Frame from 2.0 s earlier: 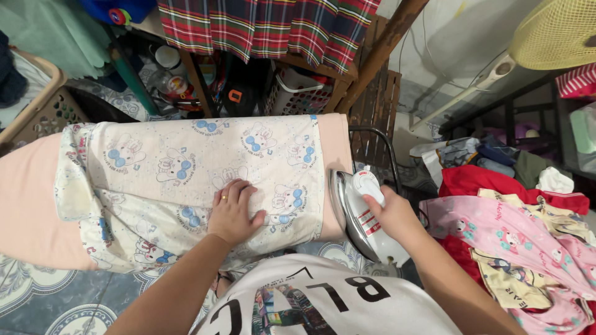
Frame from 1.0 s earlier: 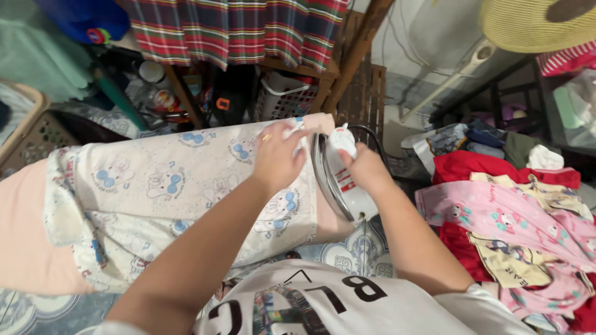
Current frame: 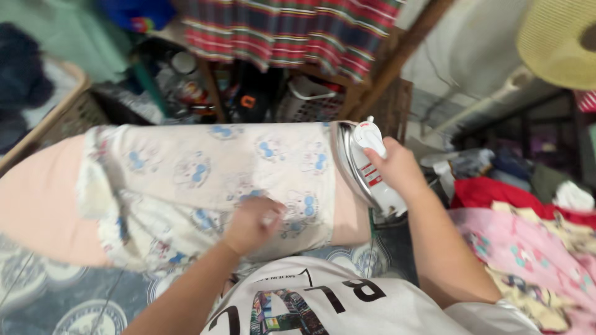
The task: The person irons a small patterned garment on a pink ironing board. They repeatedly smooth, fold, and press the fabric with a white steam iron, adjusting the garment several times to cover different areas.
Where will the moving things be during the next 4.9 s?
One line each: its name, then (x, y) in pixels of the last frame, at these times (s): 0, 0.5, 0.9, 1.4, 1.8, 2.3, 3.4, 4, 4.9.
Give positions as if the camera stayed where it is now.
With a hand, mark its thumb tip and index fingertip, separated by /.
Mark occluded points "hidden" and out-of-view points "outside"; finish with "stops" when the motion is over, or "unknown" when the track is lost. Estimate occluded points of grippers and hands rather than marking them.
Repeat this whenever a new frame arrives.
white steam iron: (369, 170) (233, 153) (231, 191) (231, 145) (198, 186) (217, 159) (150, 166) (146, 131) (165, 161)
white shirt with blue bunny print: (210, 189) (224, 196) (220, 195) (233, 187) (224, 200) (226, 189) (233, 193) (231, 180) (230, 195)
left hand: (277, 216)/(278, 215) (91, 214)/(90, 208) (114, 203)/(120, 197) (116, 194)/(116, 191) (106, 195)/(100, 188) (107, 194)/(106, 192) (112, 201)/(110, 205) (114, 197)/(113, 203) (75, 202)/(89, 204)
right hand: (365, 151)/(380, 151) (218, 143)/(234, 129) (223, 193)/(234, 173) (214, 134)/(231, 125) (183, 187)/(194, 166) (201, 153)/(217, 130) (129, 170)/(147, 150) (122, 127)/(143, 111) (145, 163)/(162, 144)

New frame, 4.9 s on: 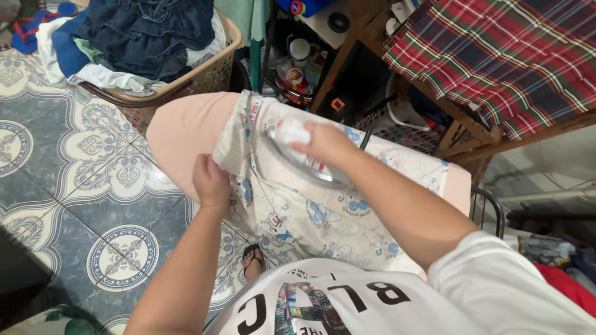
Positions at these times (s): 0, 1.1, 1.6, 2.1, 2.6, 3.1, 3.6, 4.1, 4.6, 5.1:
white steam iron: (303, 153) (260, 168) (373, 169) (296, 143) (331, 140) (363, 155) (288, 139) (425, 161) (458, 201) (468, 210)
white shirt with blue bunny print: (317, 197) (308, 194) (303, 182) (306, 182) (308, 182) (306, 184) (301, 188) (302, 173) (305, 180) (302, 177)
left hand: (212, 155)/(219, 161) (203, 161)/(198, 154) (221, 162)/(214, 166) (220, 171)/(212, 172) (231, 165)/(226, 179) (233, 163)/(229, 169) (227, 167)/(214, 167) (358, 272)/(372, 252) (393, 282)/(393, 275) (181, 173)/(168, 165)
right hand: (289, 149)/(305, 135) (253, 180)/(267, 169) (368, 163)/(377, 150) (282, 140)/(296, 126) (317, 131)/(334, 123) (356, 146)/(365, 137) (273, 133)/(290, 123) (419, 143)/(435, 141) (454, 185)/(467, 176) (470, 190)/(483, 193)

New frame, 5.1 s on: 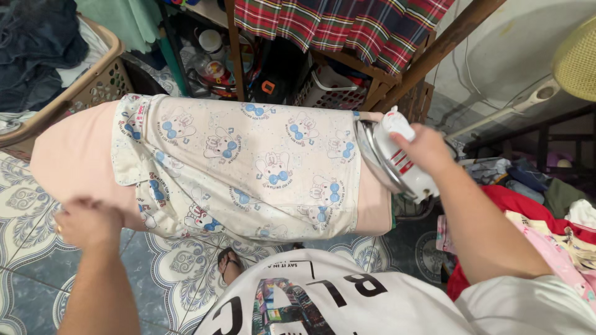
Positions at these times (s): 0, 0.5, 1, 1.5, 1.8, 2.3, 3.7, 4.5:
white steam iron: (395, 156) (402, 202) (372, 159) (358, 194) (334, 181) (347, 198) (246, 175) (444, 192)
white shirt with blue bunny print: (240, 170) (245, 173) (245, 172) (239, 171) (237, 174) (237, 172) (230, 192) (237, 174)
left hand: (102, 205)/(82, 201) (158, 172)/(152, 181) (146, 164)/(143, 167) (135, 159)/(137, 157) (134, 155)/(135, 148) (127, 151)/(134, 148) (133, 150)/(142, 150) (297, 184)/(286, 155)
right hand: (390, 137)/(405, 136) (401, 195)/(408, 181) (371, 150)/(381, 144) (360, 197)/(365, 179) (335, 187)/(340, 167) (351, 207)/(358, 189) (233, 177)/(247, 160) (445, 165)/(457, 171)

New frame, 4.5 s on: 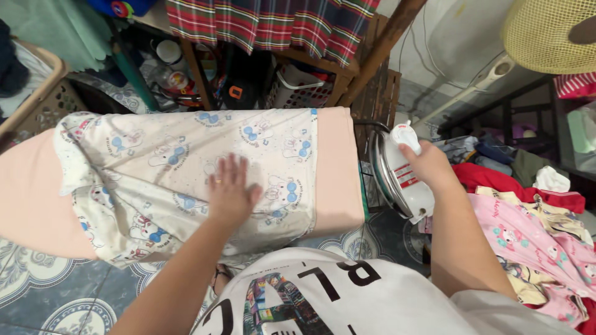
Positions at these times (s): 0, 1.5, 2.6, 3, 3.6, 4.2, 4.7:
white steam iron: (400, 173) (352, 168) stops
white shirt with blue bunny print: (194, 181) (195, 179) (192, 159) (204, 169) (208, 174) (203, 172) (208, 173)
left hand: (259, 184)/(244, 156) (83, 185)/(77, 192) (86, 188)/(89, 201) (95, 202)/(90, 213) (93, 160)/(91, 169) (60, 146)/(64, 142) (81, 157)/(83, 165)
right hand: (401, 146)/(415, 151) (290, 242)/(291, 238) (298, 166)/(306, 164) (333, 201)/(330, 197) (312, 137)/(315, 132) (318, 124)/(329, 122) (314, 123)/(326, 124)

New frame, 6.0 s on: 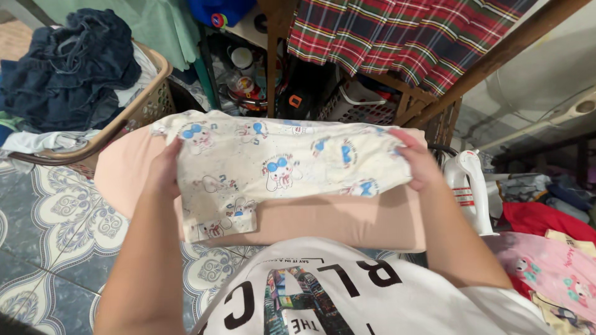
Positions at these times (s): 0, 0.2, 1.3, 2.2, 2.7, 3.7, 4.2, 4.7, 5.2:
white shirt with blue bunny print: (282, 163) (290, 166) (285, 179) (291, 178) (287, 181) (281, 178) (285, 177) (286, 179) (282, 180)
left hand: (179, 140)/(197, 141) (169, 164)/(187, 163) (206, 224)/(189, 217) (224, 164)/(219, 160) (212, 155)/(204, 149) (173, 127)/(150, 135) (158, 130)/(142, 131) (222, 157)/(214, 147) (239, 185)/(235, 179)
right hand: (394, 151)/(387, 133) (412, 166)/(403, 146) (388, 226)/(387, 216) (389, 151)/(393, 147) (382, 174)/(382, 162) (377, 124)/(388, 127) (398, 128)/(404, 130) (386, 158)/(394, 154) (382, 173)/(396, 168)

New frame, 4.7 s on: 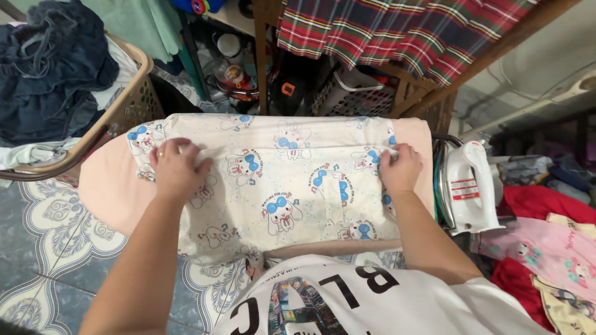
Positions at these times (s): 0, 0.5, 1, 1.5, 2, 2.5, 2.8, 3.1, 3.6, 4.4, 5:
white steam iron: (467, 187) (467, 187) (467, 187) (467, 187) (467, 187) (467, 187) (467, 187) (467, 187) (467, 187) (467, 187) (453, 180)
left hand: (209, 163)/(199, 153) (229, 192)/(225, 186) (219, 206)/(213, 197) (183, 201)/(179, 190) (176, 194)/(182, 182) (186, 197)/(183, 181) (218, 162)/(214, 150) (216, 163)/(204, 150) (234, 192)/(221, 165) (259, 216)/(243, 190) (359, 216)/(349, 186)
right hand: (385, 152)/(393, 148) (382, 169)/(395, 162) (390, 195)/(402, 188) (388, 195)/(393, 182) (358, 192)/(366, 171) (366, 182)/(371, 172) (386, 148)/(398, 145) (393, 152)/(405, 145) (361, 176)/(370, 153) (374, 221)/(385, 193) (457, 167)/(465, 166)

